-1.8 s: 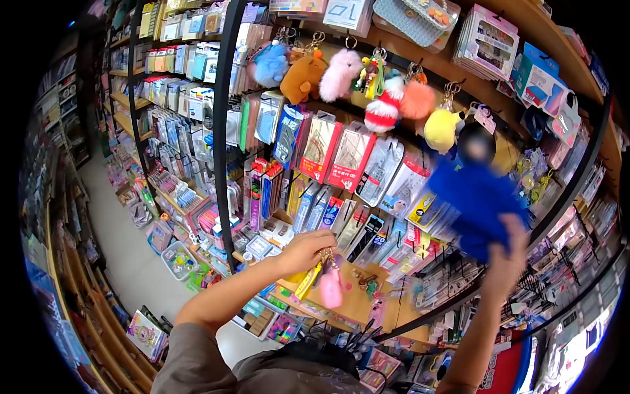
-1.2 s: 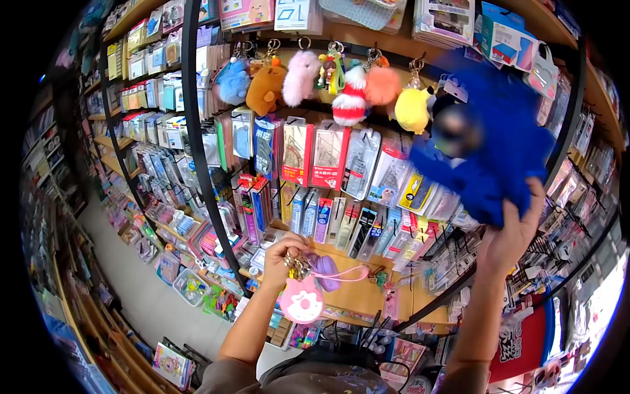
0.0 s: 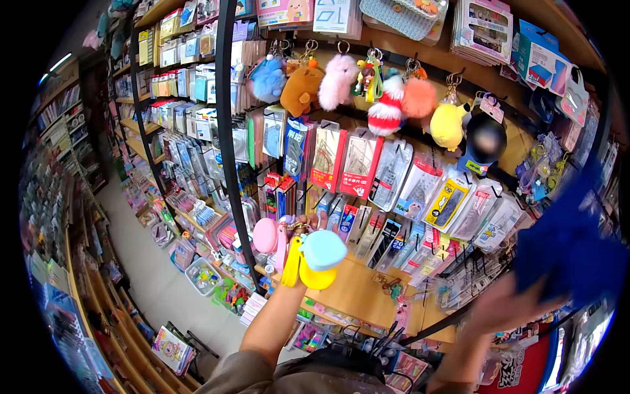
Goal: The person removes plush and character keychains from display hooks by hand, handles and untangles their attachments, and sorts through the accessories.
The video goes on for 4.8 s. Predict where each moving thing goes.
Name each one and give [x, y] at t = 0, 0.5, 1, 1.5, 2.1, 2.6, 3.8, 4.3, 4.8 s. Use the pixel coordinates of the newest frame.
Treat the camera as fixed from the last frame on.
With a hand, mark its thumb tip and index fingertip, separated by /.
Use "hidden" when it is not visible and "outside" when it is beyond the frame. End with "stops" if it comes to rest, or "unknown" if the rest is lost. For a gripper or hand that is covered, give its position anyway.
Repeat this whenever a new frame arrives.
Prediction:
blue cloth: [571, 246] [523, 175] [381, 292] [355, 309] [293, 269] [299, 299] [278, 294] [299, 330] [301, 309]
bunch of pastel pouch keychains: [298, 250] [292, 253] [287, 254] [287, 260] [276, 254] [277, 252] [288, 253] [292, 253] [293, 258]
left hand: [290, 224]/[302, 220] [284, 225]/[293, 222] [284, 229]/[292, 230] [290, 236]/[295, 234] [291, 243]/[297, 242] [285, 235]/[288, 238] [287, 241]/[291, 237] [294, 234]/[301, 237] [303, 241]/[307, 243]
right hand: [499, 264]/[515, 253] [496, 241]/[510, 222] [398, 299]/[392, 285] [376, 315]/[371, 299] [297, 290]/[293, 264] [302, 296]/[302, 273] [286, 305]/[288, 281] [315, 326]/[304, 304] [307, 317]/[308, 290]

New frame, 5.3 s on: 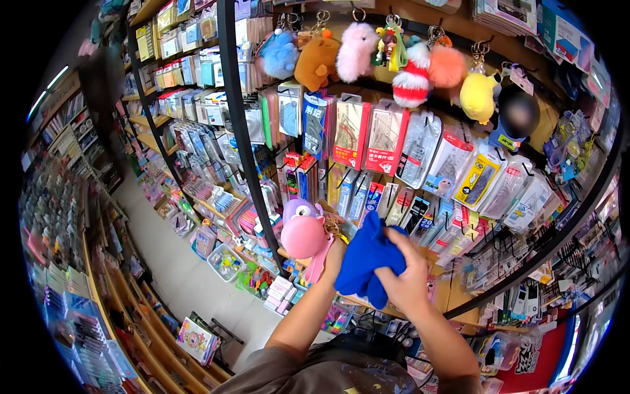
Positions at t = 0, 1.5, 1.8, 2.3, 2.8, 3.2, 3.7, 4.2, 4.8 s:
blue cloth: [369, 261] [332, 331] [387, 321] [408, 274] [409, 320] [398, 292] [401, 263] stops
bunch of pastel pouch keychains: [309, 234] [386, 269] [384, 262] [373, 292] [364, 291] [361, 297] [359, 299] [397, 299] [384, 294]
left hand: [343, 221]/[357, 222] [383, 246]/[383, 237] [369, 240]/[373, 240] [381, 252]/[383, 254] [361, 270]/[364, 268] [348, 284]/[349, 282] [357, 286]/[355, 282] [401, 281]/[399, 277] [401, 274]/[400, 268]
right hand: [380, 267]/[386, 235] [331, 327]/[321, 305] [400, 321]/[400, 291] [421, 280]/[420, 254] [408, 304]/[413, 301] [399, 282]/[404, 279] [366, 292]/[366, 279] [402, 291]/[408, 282] [401, 281]/[405, 270]

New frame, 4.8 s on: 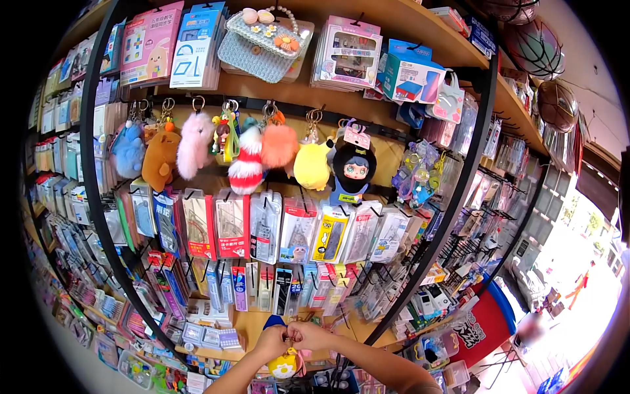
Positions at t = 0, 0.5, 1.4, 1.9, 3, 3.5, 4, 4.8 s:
bunch of pastel pouch keychains: [285, 362] [302, 364] [294, 371] [289, 375] [354, 348] [344, 352] [331, 357] [307, 368]
black metal display hook: hidden hidden [393, 132] [390, 131] [396, 134] [407, 118] [451, 137] hidden
left hand: [291, 341]/[288, 337] [300, 341]/[299, 339] [258, 383]/[255, 386] [280, 363]/[274, 364] [347, 330]/[341, 329] [336, 335]/[332, 332] [326, 341]/[323, 337] [298, 350]/[293, 348]
right hand: [295, 347]/[293, 337] [307, 341]/[305, 330] [402, 132]/[399, 135] [397, 132]/[395, 134] [400, 136]/[397, 134] [422, 117]/[413, 119] [442, 137]/[440, 144] [424, 137]/[427, 136]

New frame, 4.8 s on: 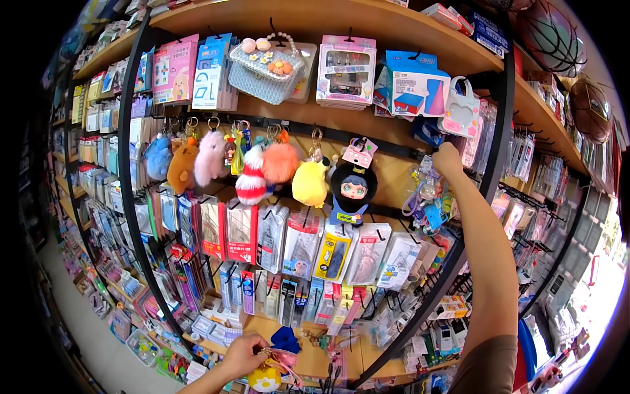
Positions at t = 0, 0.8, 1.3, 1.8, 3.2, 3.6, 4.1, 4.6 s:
bunch of pastel pouch keychains: [271, 372] [266, 370] [272, 367] [264, 372] [334, 356] [349, 366] [337, 364] [310, 368]
black metal display hook: hidden hidden hidden hidden [382, 335] [398, 344] [375, 351] [330, 344]
purple strap keychains with tags: [422, 184] [402, 176] [398, 180] stops
left hand: [267, 354]/[264, 350] [261, 354]/[259, 349] [270, 351]/[266, 349] [257, 355]/[254, 353] [334, 340]/[337, 335] [347, 351]/[352, 347] [335, 348]/[338, 343] [312, 351]/[317, 346]
right hand: [435, 155]/[440, 153] [414, 140]/[426, 150] [461, 173]/[459, 182] [455, 166]/[456, 173] [444, 345]/[425, 350] [447, 353]/[424, 354] [410, 352]/[393, 360] [330, 343]/[331, 348]

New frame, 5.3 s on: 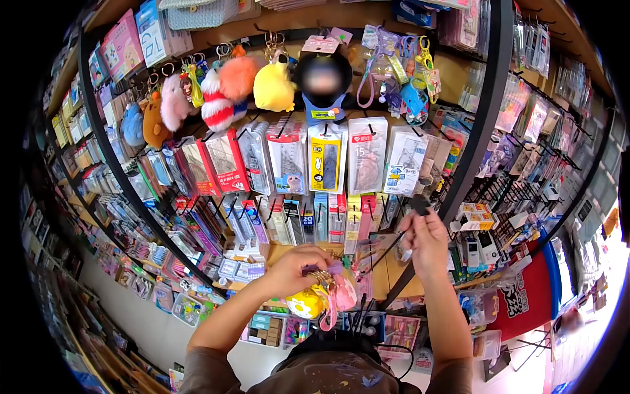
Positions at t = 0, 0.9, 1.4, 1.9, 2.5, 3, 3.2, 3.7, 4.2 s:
bunch of pastel pouch keychains: [323, 296] [353, 306] [373, 301] [377, 302] [382, 290] [388, 264] [400, 255] [461, 224] [473, 138]
black metal display hook: [397, 239] [389, 265] [393, 267] [384, 255] [388, 245] [397, 210] [406, 193] [484, 188] [468, 73]
left hand: [321, 278]/[323, 272] [346, 290]/[349, 283] [362, 287]/[364, 282] [378, 281]/[376, 275] [390, 268]/[392, 261] [402, 236]/[402, 228] [415, 224]/[419, 215] [372, 222]/[380, 216] [289, 280]/[297, 279]
right hand: [417, 215]/[409, 215] [430, 245]/[424, 245] [430, 252]/[425, 252] [400, 239]/[394, 241] [401, 229]/[394, 230] [397, 277]/[402, 260] [424, 253]/[419, 247] [509, 202]/[501, 197] [500, 89]/[492, 85]

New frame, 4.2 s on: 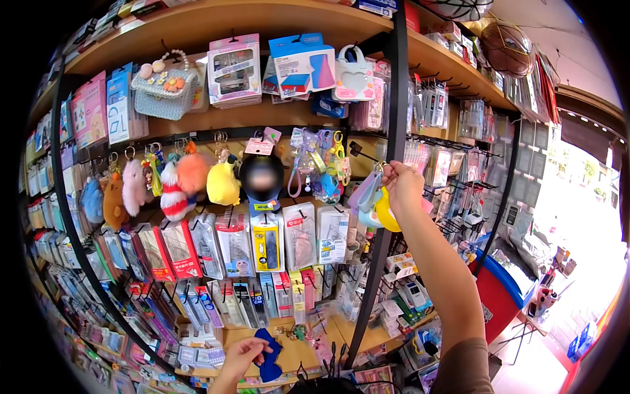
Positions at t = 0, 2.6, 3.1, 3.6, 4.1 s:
bunch of pastel pouch keychains: [381, 204] hidden [362, 162] [359, 160] [352, 157]
black metal display hook: [371, 158] hidden [362, 131] hidden hidden

